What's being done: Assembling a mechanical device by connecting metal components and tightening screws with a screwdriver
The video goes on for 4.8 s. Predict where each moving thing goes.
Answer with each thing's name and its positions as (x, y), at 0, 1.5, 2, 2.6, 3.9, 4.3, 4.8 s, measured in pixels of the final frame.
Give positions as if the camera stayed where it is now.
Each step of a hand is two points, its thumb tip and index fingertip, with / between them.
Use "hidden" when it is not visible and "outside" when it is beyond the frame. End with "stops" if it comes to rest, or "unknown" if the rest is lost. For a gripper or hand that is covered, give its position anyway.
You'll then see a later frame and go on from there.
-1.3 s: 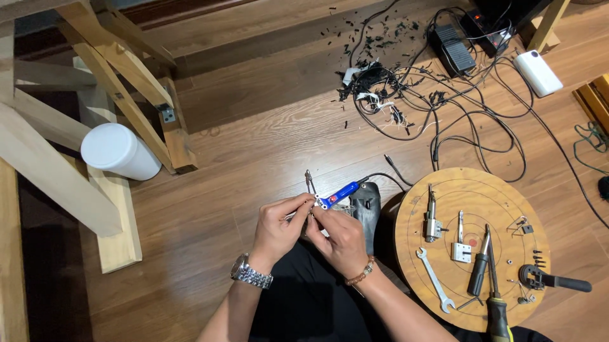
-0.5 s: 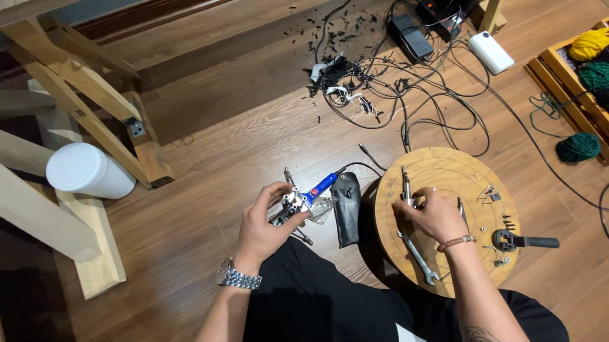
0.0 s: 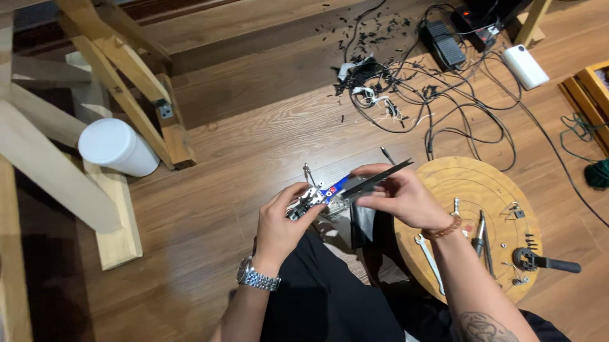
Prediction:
metal tufting gun with blue handle: (309, 200) (305, 200) (305, 202) (305, 206) (307, 203) (307, 204) (300, 211)
metal block with scissor blades: (369, 183) (313, 191) (313, 195) (312, 200) (311, 197) (324, 170) (325, 177)
left hand: (323, 207)/(307, 183) (312, 208)/(306, 188) (312, 209)/(305, 189) (316, 212)/(306, 190) (311, 214)/(306, 200) (320, 212)/(307, 188) (319, 210)/(301, 190)
right hand: (358, 202)/(354, 171) (315, 215)/(305, 186) (316, 215)/(306, 189) (318, 213)/(306, 197) (315, 215)/(305, 191) (319, 195)/(315, 165) (310, 190)/(324, 177)

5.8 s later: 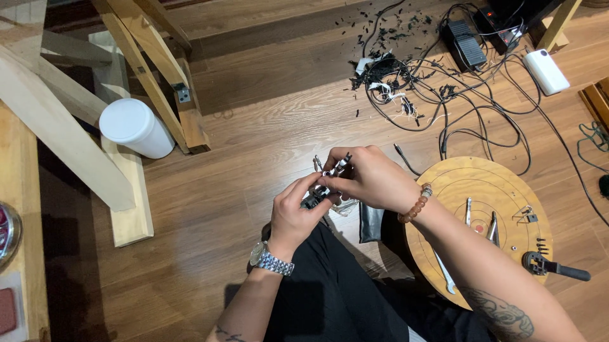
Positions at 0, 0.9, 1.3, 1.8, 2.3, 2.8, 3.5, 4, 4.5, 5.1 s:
metal block with scissor blades: (338, 168) (338, 175) (337, 175) (337, 177) (336, 179) stops
left hand: (332, 196)/(321, 173) (337, 196)/(331, 194) (334, 195)/(333, 192) (328, 197)/(329, 194) (332, 196)/(332, 192) (334, 203)/(318, 194) (334, 201)/(321, 169) (302, 199)/(305, 186) (306, 202)/(306, 185) (318, 223)/(320, 204)
right hand: (326, 181)/(329, 174) (341, 194)/(326, 171) (339, 193)/(323, 171) (337, 194)/(322, 173) (339, 192)/(324, 177) (337, 196)/(326, 179) (347, 192)/(328, 163) (341, 225)/(340, 216) (342, 239)/(338, 233) (318, 222)/(316, 205)

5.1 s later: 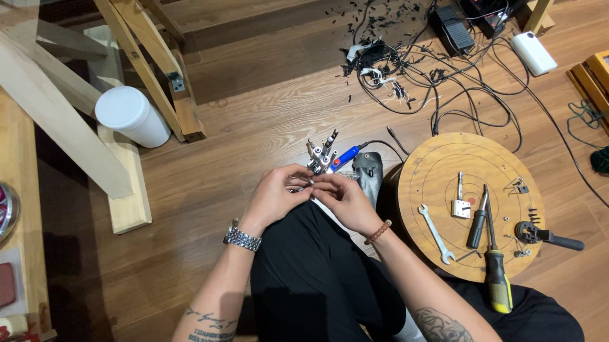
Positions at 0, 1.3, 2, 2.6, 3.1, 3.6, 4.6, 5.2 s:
metal tufting gun with blue handle: (321, 168) (316, 166) (320, 164) (320, 162) (322, 163) (328, 169) (333, 173) (318, 154)
metal block with scissor blades: (324, 151) (324, 150) (325, 151) (325, 149) (326, 150) (325, 153) (325, 153) (309, 135)
metal block with long needle: (461, 202) (461, 202) (461, 202) (461, 202) (461, 202) (461, 202) (454, 178) (385, 128)
left hand: (312, 192)/(314, 174) (309, 176)/(306, 166) (313, 173)/(312, 161) (313, 173)/(312, 166) (314, 172)/(312, 166) (328, 178)/(311, 151) (335, 170)/(324, 153) (317, 149)/(305, 127)
right hand: (313, 193)/(310, 177) (323, 170)/(313, 151) (323, 170)/(311, 150) (322, 171)/(311, 150) (323, 171)/(311, 150) (390, 176)/(388, 154) (428, 191)/(434, 171) (370, 155)/(370, 131)

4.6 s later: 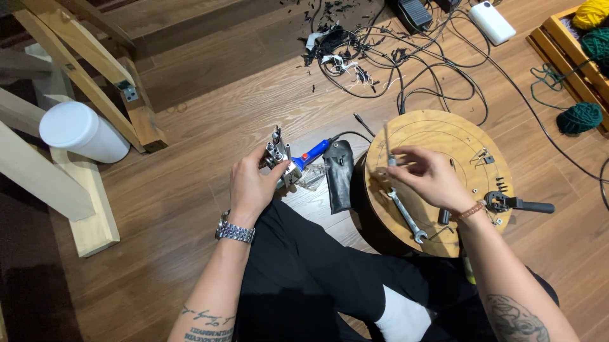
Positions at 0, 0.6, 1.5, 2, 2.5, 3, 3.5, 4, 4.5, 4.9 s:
metal tufting gun with blue handle: (287, 165) (272, 148) (254, 134) stops
metal block with scissor blades: (277, 146) (260, 129) (252, 122) stops
metal block with long needle: (391, 156) (321, 123) (261, 103) (257, 104) stops
left hand: (289, 163)/(277, 147) (269, 143)/(256, 122) (266, 131)/(253, 108) (261, 130)/(252, 109) (260, 129)/(252, 110) (261, 131)/(253, 111) (261, 130)/(252, 109) (261, 131)/(254, 113) stops
right hand: (387, 173)/(392, 152) (323, 142)/(321, 118) (268, 126)/(263, 101) (268, 123)/(255, 102) stops

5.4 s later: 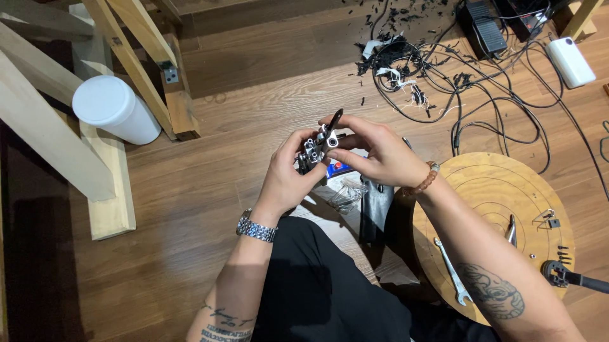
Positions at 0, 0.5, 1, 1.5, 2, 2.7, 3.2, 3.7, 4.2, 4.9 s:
left hand: (324, 162)/(321, 134) (326, 161)/(320, 135) (325, 161)/(320, 134) (327, 160)/(322, 134) (329, 159)/(322, 133) (330, 159)/(322, 134) (328, 160)/(322, 134) (330, 160)/(320, 132) (330, 166)/(313, 136) (330, 170)/(309, 144)
right hand: (332, 155)/(322, 124) (333, 153)/(320, 123) (334, 154)/(322, 123) (332, 156)/(322, 125) (335, 155)/(321, 128) (333, 154)/(319, 127) (337, 154)/(320, 127) (335, 156)/(320, 124) (334, 155)/(311, 125) (331, 154)/(305, 124)

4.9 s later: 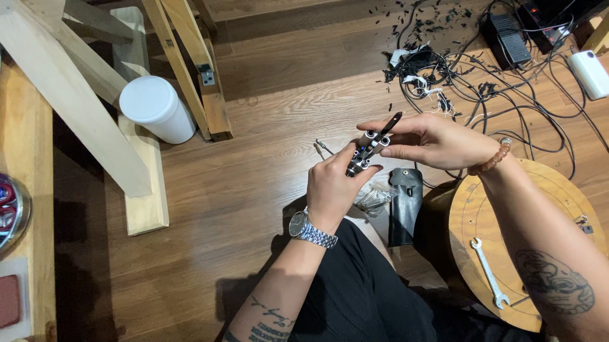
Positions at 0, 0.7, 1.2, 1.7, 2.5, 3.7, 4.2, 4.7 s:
metal tufting gun with blue handle: (360, 160) (367, 155) (369, 155) (368, 155) (363, 156) (347, 172) (347, 175) (350, 169)
metal block with scissor blades: (362, 157) hidden hidden hidden hidden (357, 163) (353, 166) (358, 159)
left hand: (379, 168)/(358, 143) (389, 143)/(374, 127) (383, 138)/(382, 134) (383, 137)/(382, 138) (391, 148)/(373, 127) (346, 146)/(367, 135) (344, 156)/(360, 149) (348, 149)/(359, 138)
right hand: (386, 152)/(360, 122) (393, 145)/(374, 115) (393, 148)/(372, 118) (390, 148)/(368, 117) (388, 149)/(366, 122) (379, 154)/(362, 124) (377, 156)/(360, 126) (374, 148)/(368, 129)

